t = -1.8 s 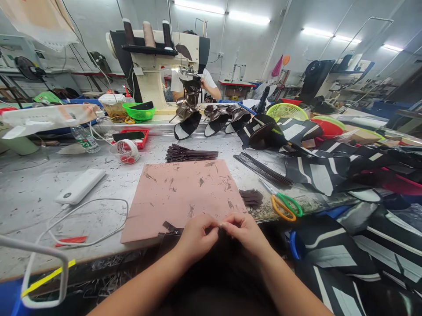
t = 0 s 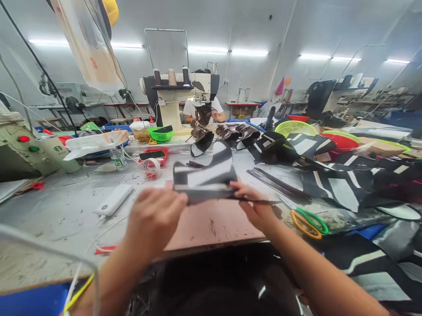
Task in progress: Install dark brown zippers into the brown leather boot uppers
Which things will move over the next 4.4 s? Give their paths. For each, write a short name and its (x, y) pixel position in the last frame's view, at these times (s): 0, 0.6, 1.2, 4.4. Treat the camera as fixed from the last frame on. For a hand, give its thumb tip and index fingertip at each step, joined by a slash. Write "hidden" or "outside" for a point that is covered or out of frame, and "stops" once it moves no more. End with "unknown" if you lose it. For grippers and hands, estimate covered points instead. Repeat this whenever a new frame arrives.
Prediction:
brown leather boot upper: (208, 176) (213, 206) (214, 204) (222, 219)
left hand: (180, 205)/(185, 204) (198, 228)/(199, 229) (194, 199)/(200, 198) (215, 264)/(213, 233)
right hand: (241, 201)/(236, 196) (229, 219)/(234, 221) (203, 212)/(202, 219) (226, 215)/(233, 210)

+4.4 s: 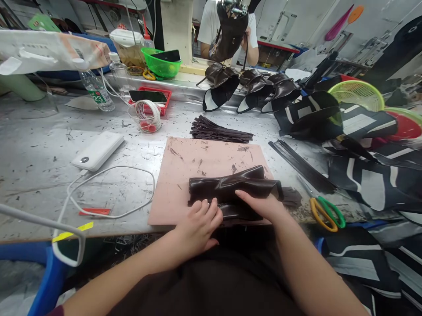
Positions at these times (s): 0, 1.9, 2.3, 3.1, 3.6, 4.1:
brown leather boot upper: (232, 195) (228, 184) (226, 182) (226, 192) (238, 195) (235, 197)
left hand: (218, 241)/(221, 210) (248, 229)/(247, 202) (248, 227)/(246, 202) unknown
right hand: (240, 193)/(245, 186) (257, 184)/(251, 177) (256, 181)/(249, 175) (263, 182)/(261, 186) (263, 172)/(268, 171) (278, 194)/(269, 199)

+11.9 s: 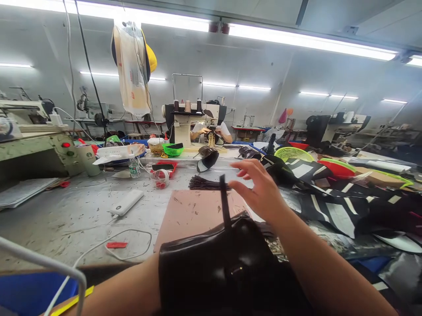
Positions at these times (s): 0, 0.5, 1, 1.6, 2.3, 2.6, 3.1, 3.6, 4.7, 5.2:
brown leather boot upper: hidden (252, 208) (235, 154) stops
brown leather boot upper: (274, 170) (274, 170) (274, 170) (274, 170) (274, 170) (274, 170) (274, 170) (274, 170) (274, 170) (266, 164)
dark brown zipper: hidden hidden hidden hidden hidden (207, 166) (219, 233) (225, 230) hidden hidden
right hand: (233, 182)/(232, 169) (245, 179)/(242, 175) (230, 203)/(226, 195) (216, 183)/(212, 184) (213, 183)/(212, 184) (216, 162)/(212, 161) (230, 235)/(221, 230) (225, 238)/(220, 228) (260, 203)/(256, 200) (266, 161)/(271, 161)

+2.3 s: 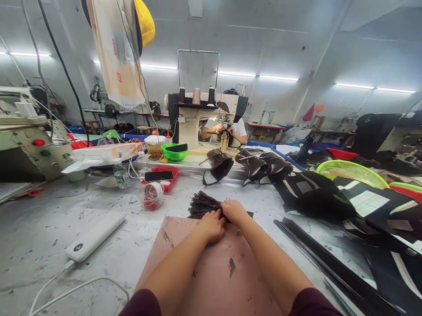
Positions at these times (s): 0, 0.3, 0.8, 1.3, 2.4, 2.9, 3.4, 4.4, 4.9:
brown leather boot upper: (311, 195) (311, 195) (311, 195) (311, 195) (311, 195) (306, 187) (373, 188) outside outside
dark brown zipper: hidden (218, 191) outside outside hidden hidden outside outside outside
left hand: (223, 228)/(223, 224) (228, 226)/(226, 219) (206, 307)/(204, 311) outside unknown
right hand: (225, 209)/(223, 210) (233, 189)/(226, 185) outside outside (312, 278)/(301, 265) (310, 184)/(316, 184) outside unknown

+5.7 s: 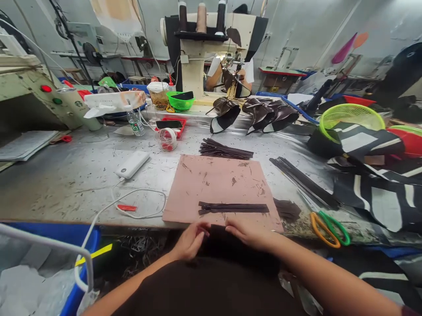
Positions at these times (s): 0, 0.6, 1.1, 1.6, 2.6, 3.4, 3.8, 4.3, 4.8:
brown leather boot upper: (221, 244) (222, 219) (216, 213) (215, 210) (232, 210) (244, 209) (244, 210) (251, 211) (258, 212)
left hand: (206, 235)/(216, 228) (202, 227)/(211, 224) (202, 221)/(210, 219) (204, 215)/(206, 215) (225, 235)/(222, 207) (234, 237)/(233, 216) (240, 240)/(240, 217) (248, 242)/(247, 215) (261, 231)/(251, 210)
right hand: (226, 227)/(226, 233) (220, 211)/(223, 216) (219, 210)/(222, 215) (220, 209)/(224, 213) (235, 205)/(238, 211) (251, 203)/(250, 197) (251, 205)/(250, 202) (255, 204)/(256, 200) (271, 205)/(271, 200)

